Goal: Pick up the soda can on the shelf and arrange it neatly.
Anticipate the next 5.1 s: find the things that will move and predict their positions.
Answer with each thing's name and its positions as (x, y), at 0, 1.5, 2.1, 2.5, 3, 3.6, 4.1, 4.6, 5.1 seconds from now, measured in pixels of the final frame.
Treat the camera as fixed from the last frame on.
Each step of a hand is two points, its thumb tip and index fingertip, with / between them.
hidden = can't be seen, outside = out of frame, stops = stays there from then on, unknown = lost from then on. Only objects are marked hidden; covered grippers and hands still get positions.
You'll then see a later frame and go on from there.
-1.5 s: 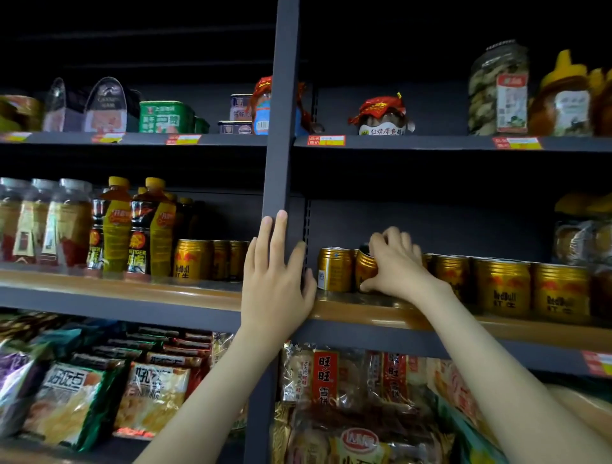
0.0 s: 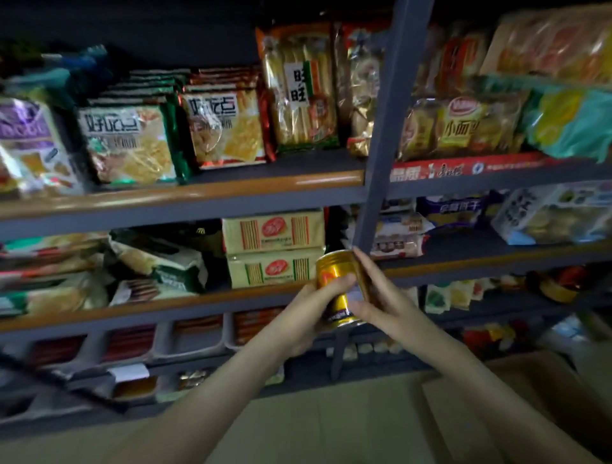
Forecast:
gold Red Bull can: (341, 287) (363, 325) (326, 205) (274, 3) outside outside outside outside outside
left hand: (363, 279)/(359, 276) (344, 325)/(350, 277) (345, 204)/(326, 209) (256, 36)/outside outside outside outside outside outside
right hand: (344, 298)/(350, 242) (343, 284)/(328, 284) (310, 256)/(332, 146) (263, 82)/outside outside outside outside outside outside

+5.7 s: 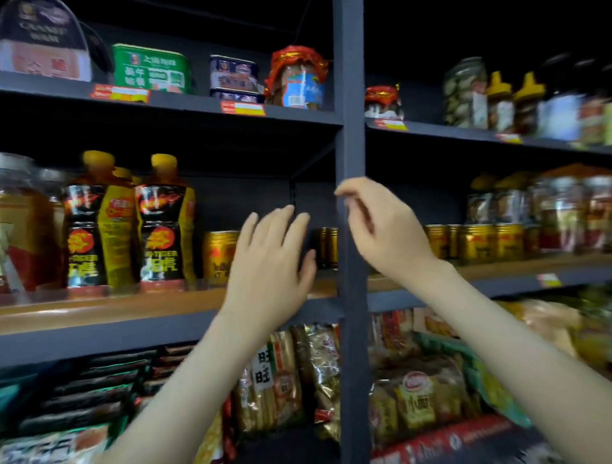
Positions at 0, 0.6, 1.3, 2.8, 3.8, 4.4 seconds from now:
gold Red Bull can: hidden (387, 245) (399, 217) outside outside outside
left hand: (307, 249)/(297, 217) (372, 251)/(359, 214) (375, 252)/(358, 218) outside outside outside
right hand: (351, 201)/(336, 188) (407, 252)/(407, 211) (385, 222)/(387, 182) outside outside outside

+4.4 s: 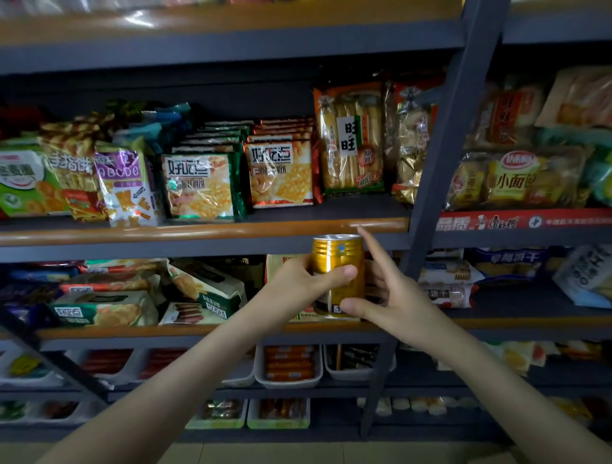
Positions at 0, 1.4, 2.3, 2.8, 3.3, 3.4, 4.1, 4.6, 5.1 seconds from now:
gold Red Bull can: (338, 275) outside outside hidden hidden hidden hidden hidden hidden
gold Red Bull can: hidden hidden hidden hidden outside outside outside outside (426, 295)
left hand: (360, 268)/(350, 268) outside outside outside outside outside outside outside (446, 345)/(421, 262)
right hand: (338, 304)/(357, 219) (363, 11)/outside (374, 7)/outside outside outside outside outside outside (421, 333)/(429, 259)

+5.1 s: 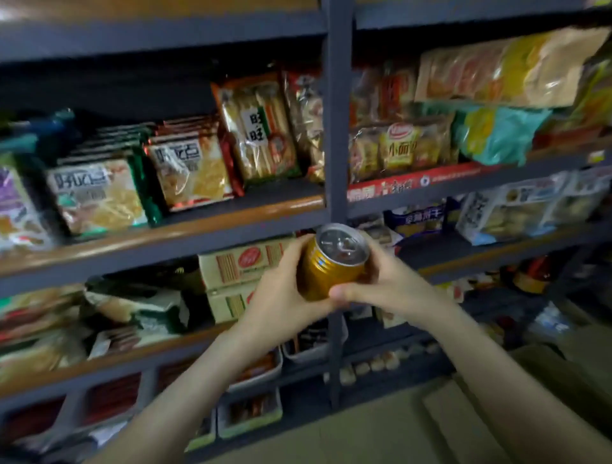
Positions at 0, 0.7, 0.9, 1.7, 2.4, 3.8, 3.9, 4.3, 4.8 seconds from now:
gold Red Bull can: (333, 263) (286, 325) (282, 315) (355, 305) outside outside outside outside outside
left hand: (354, 300)/(324, 235) (263, 323)/(280, 327) (259, 324)/(272, 316) (344, 274)/(348, 292) outside outside outside outside outside
right hand: (328, 294)/(326, 230) (309, 330)/(287, 310) (294, 310)/(274, 304) (363, 273)/(348, 295) outside outside outside outside outside

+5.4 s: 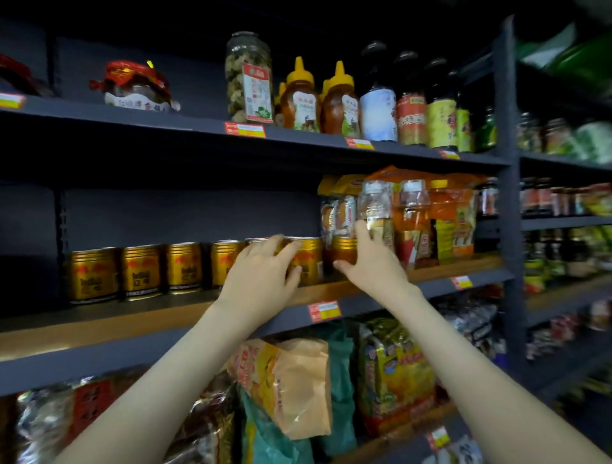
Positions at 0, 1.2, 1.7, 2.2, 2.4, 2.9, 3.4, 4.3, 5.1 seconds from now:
gold Red Bull can: (346, 255) (479, 229) (471, 239) (471, 240) (472, 240) (475, 240) (475, 240) hidden hidden
gold Red Bull can: (271, 263) (271, 263) (271, 263) (271, 263) (271, 263) (271, 263) (253, 248) hidden hidden
left hand: (300, 262)/(299, 232) (419, 258)/(395, 227) (419, 250)/(409, 213) (415, 253)/(396, 221) (402, 255)/(388, 222) (258, 271)/(239, 247) (223, 306)/(214, 287) unknown
right hand: (334, 258)/(351, 228) (468, 229)/(489, 207) (461, 240)/(466, 218) (468, 240)/(478, 212) (463, 228)/(474, 200) (280, 256)/(283, 218) (233, 264)/(254, 238) unknown

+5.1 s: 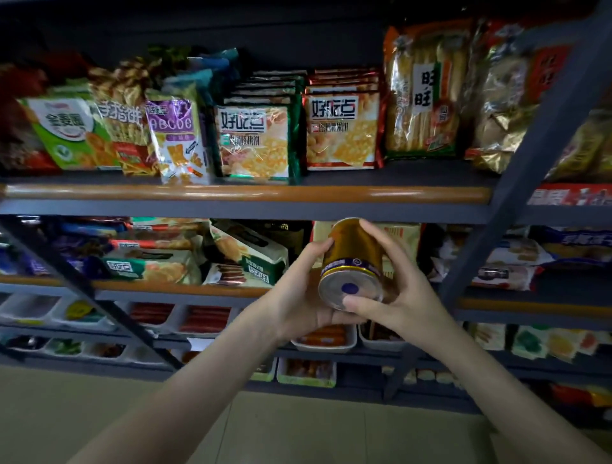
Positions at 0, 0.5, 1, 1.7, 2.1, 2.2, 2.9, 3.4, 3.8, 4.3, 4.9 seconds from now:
gold Red Bull can: (351, 265) (354, 194) outside outside outside outside outside outside outside outside hidden
gold Red Bull can: hidden hidden hidden hidden hidden hidden outside outside outside outside (397, 301)
left hand: (338, 244)/(369, 269) (363, 168)/(381, 192) outside outside outside outside outside outside outside outside (400, 273)/(418, 290)
right hand: (343, 299)/(358, 221) (372, 219)/(371, 129) outside outside outside outside outside outside unknown

